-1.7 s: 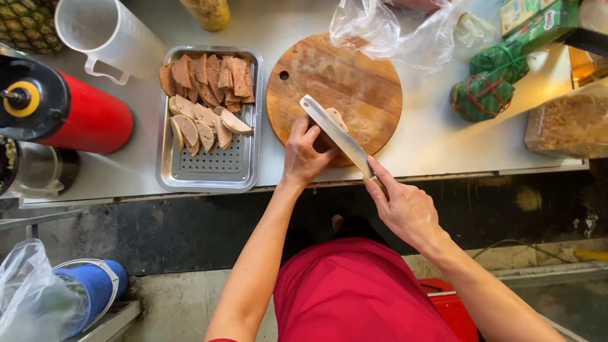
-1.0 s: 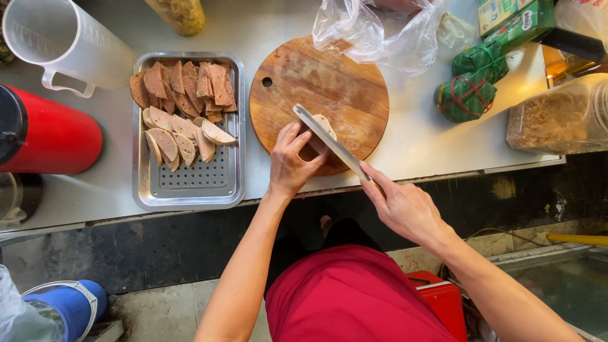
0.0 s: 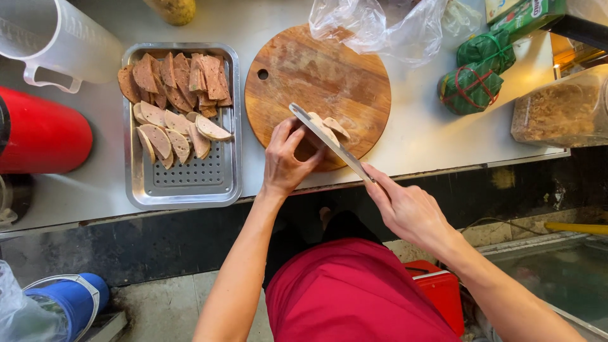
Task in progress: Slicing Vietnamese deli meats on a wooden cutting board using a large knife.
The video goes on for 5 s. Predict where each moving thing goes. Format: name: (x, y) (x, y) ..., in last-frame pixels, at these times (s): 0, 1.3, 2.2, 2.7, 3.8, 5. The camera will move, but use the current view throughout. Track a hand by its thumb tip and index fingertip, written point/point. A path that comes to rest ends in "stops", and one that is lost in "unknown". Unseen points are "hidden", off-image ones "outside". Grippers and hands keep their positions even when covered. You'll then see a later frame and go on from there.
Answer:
left hand: (322, 150)/(309, 126) (320, 149)/(305, 125) (319, 150)/(303, 125) (317, 151)/(300, 127) (316, 149)/(297, 127) (313, 148)/(293, 126)
right hand: (370, 187)/(365, 162) (377, 187)/(369, 163) (380, 190)/(370, 169) (369, 169)/(358, 151) (375, 181)/(367, 163) (367, 173)/(356, 160)

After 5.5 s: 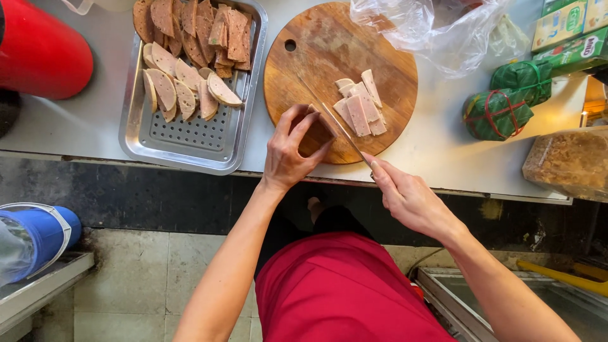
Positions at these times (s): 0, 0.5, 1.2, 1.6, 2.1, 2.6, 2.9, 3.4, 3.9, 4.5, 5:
large knife with wooden handle: (350, 140) (346, 144) (344, 144) (337, 132) (371, 138) (393, 153) (386, 153) (371, 188) (394, 180) (243, 172) (360, 153)
pale pork roll, sliced: (320, 125) (323, 128) (327, 126) (327, 123) (359, 112) (352, 116) (357, 118) (357, 118) (366, 108) (202, 83) (193, 86)
left hand: (328, 143)/(317, 114) (327, 141)/(317, 118) (328, 142)/(317, 116) (328, 144)/(316, 119) (343, 132)/(330, 108) (346, 129)/(340, 106) (341, 121)/(333, 91) (348, 105)/(350, 96) (387, 118)/(375, 86) (222, 83)/(214, 65) (254, 79)/(220, 40)
right hand: (377, 169)/(368, 154) (375, 176)/(365, 159) (375, 176)/(365, 158) (364, 163)/(355, 147) (381, 169)/(368, 152) (398, 169)/(391, 188) (382, 180)/(391, 150) (370, 213)/(374, 183) (397, 198)/(381, 185) (278, 161)/(268, 169) (372, 169)/(352, 155)

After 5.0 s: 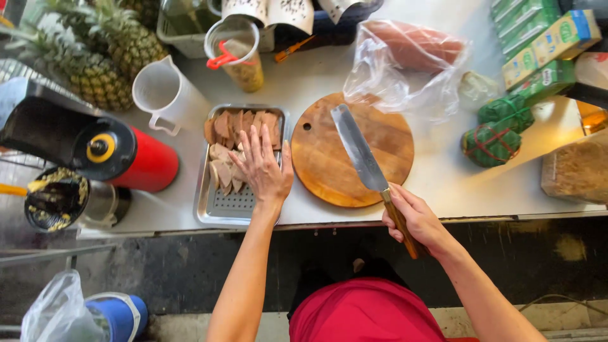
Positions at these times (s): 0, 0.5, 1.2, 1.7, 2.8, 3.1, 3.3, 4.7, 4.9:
large knife with wooden handle: (371, 171) (487, 162) (486, 141) (512, 128) (512, 128) (512, 128) (512, 128) (382, 123) (376, 126)
orange sausage roll in plastic casing: (414, 48) (412, 50) (435, 38) (431, 77) (282, 81) (336, 113) (351, 120) (346, 126) (347, 126)
large clear plastic bag: (404, 71) (399, 68) (397, 55) (379, 117) (498, 51) (449, 46) stops
left hand: (287, 147)/(262, 126) (396, 71)/(411, 50) (406, 60)/(406, 36) (398, 112)/(409, 88) (236, 72)/(256, 58) (336, 95)/(312, 69) (363, 137)/(352, 88) (347, 154)/(333, 101) (322, 160)/(308, 108)
right hand: (390, 194)/(373, 188) (475, 201)/(463, 186) (466, 195)/(462, 171) (433, 77)/(424, 73) (598, 24)/(589, 16) (523, 34)/(562, 12) (460, 137)/(454, 125) (382, 169)/(382, 153) (376, 171)/(377, 155)

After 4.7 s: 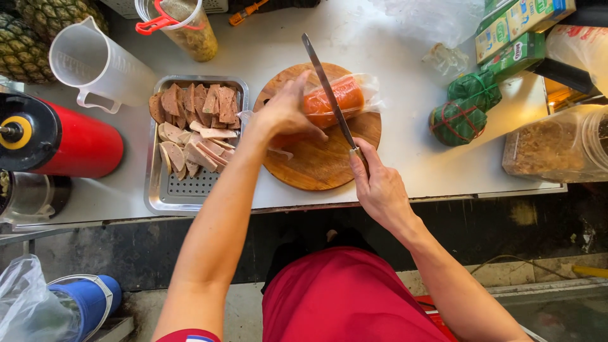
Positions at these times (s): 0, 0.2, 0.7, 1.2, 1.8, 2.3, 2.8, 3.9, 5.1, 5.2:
large knife with wooden handle: (338, 114) (331, 118) (321, 129) (320, 128) (311, 118) (309, 116) (324, 138) (312, 108) (429, 121) (426, 125)
orange sausage roll in plastic casing: (313, 107) (314, 108) (310, 109) (313, 107) (311, 107) (311, 103) (312, 106) (311, 104) (290, 117) (291, 112)
left hand: (318, 137)/(304, 76) (289, 144)/(276, 83) (275, 149)/(267, 104) (313, 136)/(292, 100) (297, 124)/(293, 107) (294, 120)/(291, 102) (295, 121)/(291, 104) (303, 128)/(292, 101) (311, 136)/(287, 101) (311, 129)/(287, 99)
right hand: (353, 158)/(354, 139) (346, 159)/(348, 141) (338, 165)/(340, 146) (337, 164)/(341, 146) (329, 154)/(332, 139) (329, 150)/(331, 138) (345, 175)/(346, 158) (326, 134)/(328, 125) (423, 154)/(438, 132) (421, 156)/(436, 134)

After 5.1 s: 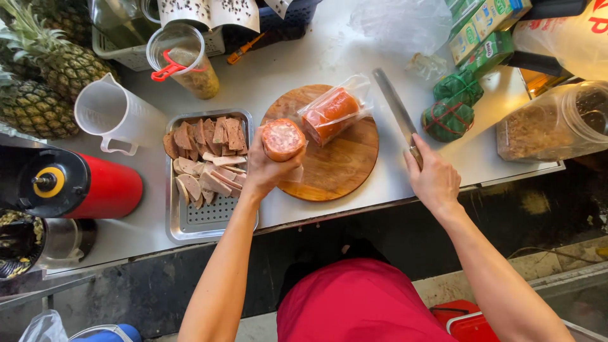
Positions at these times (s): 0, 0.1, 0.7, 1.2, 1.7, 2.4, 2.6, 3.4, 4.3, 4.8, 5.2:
large knife with wooden handle: (406, 125) (405, 130) (397, 155) stops
orange sausage roll in plastic casing: (283, 140) (282, 136) (276, 145) (272, 143) (276, 139) (282, 135) (282, 135) (282, 135) (282, 135) (282, 135) (273, 131)
cut half of orange sausage: (332, 114) (332, 114) (313, 126) (317, 129) stops
large clear plastic bag: (401, 27) (401, 27) (401, 27) (401, 27) (401, 27) (401, 27) (401, 27) (383, 4) (419, 33) (390, 46) (359, 51)
clear plastic sausage wrapper: (342, 105) (342, 105) (312, 120) (317, 119) (381, 118) (419, 86) (452, 84) (464, 92) (474, 62) (472, 30) (382, 105)
left hand: (304, 153)/(279, 126) (304, 147)/(279, 124) (297, 140)/(262, 124) (296, 137)/(262, 124) (300, 138)/(266, 120) (282, 120)/(269, 93) (298, 81)/(285, 59) outside outside (329, 52)/(301, 8) (279, 161)/(255, 104)
right hand: (406, 155)/(416, 135) (406, 158)/(415, 136) (337, 132)/(302, 103) (322, 115)/(306, 106) (384, 130)/(386, 89) (426, 84)/(412, 79) (463, 76)/(444, 76) (481, 83)/(452, 77) (484, 79)/(462, 63) (456, 54)/(468, 39) (397, 96)/(396, 82)

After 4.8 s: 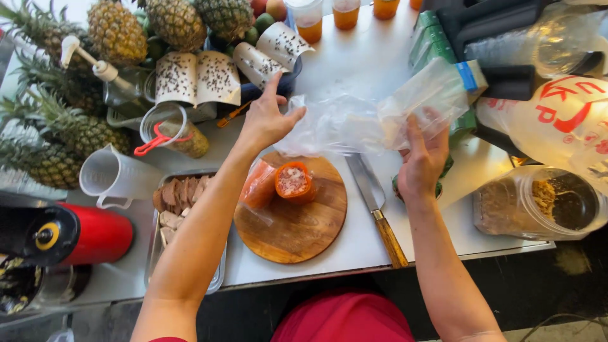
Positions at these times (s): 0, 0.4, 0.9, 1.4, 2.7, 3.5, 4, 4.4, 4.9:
orange sausage roll in plastic casing: (258, 184) (256, 180) (232, 147) (359, 116) (289, 119) hidden hidden hidden hidden
large clear plastic bag: (337, 123) (305, 131) (305, 131) (305, 131) (305, 131) hidden hidden hidden hidden
clear plastic sausage wrapper: (423, 105) (348, 165) (344, 193) (344, 193) (356, 190) (136, 285) outside outside outside
left hand: (301, 116)/(279, 79) (265, 205)/(246, 153) (256, 167)/(210, 123) (328, 113)/(310, 95) (307, 174)/(287, 166) (161, 340)/(168, 326) outside outside outside
right hand: (413, 123)/(426, 108) (363, 157)/(365, 142) (339, 160)/(345, 133) (354, 130)/(358, 106) (355, 181)/(356, 159) (179, 246)/(176, 240) outside outside outside

